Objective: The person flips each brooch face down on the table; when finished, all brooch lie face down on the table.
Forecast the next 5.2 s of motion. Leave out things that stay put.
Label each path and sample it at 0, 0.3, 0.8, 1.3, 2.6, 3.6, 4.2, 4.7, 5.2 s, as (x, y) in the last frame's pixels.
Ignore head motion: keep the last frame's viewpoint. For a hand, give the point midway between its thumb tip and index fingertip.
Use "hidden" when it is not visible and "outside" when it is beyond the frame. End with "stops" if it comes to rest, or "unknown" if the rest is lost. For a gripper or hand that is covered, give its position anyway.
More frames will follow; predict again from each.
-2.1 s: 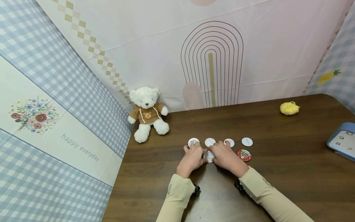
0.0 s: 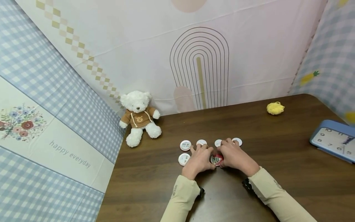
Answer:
left hand: (216, 160) (215, 160) (216, 159) (217, 158) (213, 157) (213, 158) (213, 158) (213, 157) (222, 155)
right hand: (221, 161) (221, 162) (221, 162) (220, 161) (219, 154) (223, 157) (223, 156) (223, 155) (230, 152)

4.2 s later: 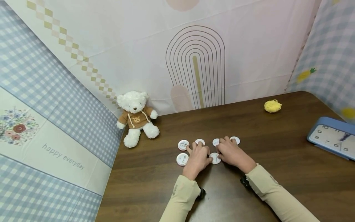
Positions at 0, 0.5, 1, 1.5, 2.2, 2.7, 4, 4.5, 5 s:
left hand: (211, 158) (211, 156) (220, 154) (228, 154) (230, 156) (232, 157) (232, 151) (230, 152) (230, 153)
right hand: (221, 155) (220, 154) (228, 151) (234, 152) (237, 157) (238, 160) (241, 154) stops

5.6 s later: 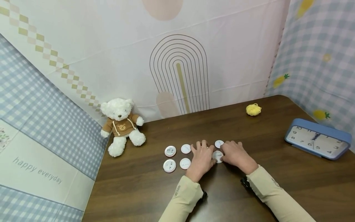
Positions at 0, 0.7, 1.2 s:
right hand: (224, 158) (221, 158) (217, 154)

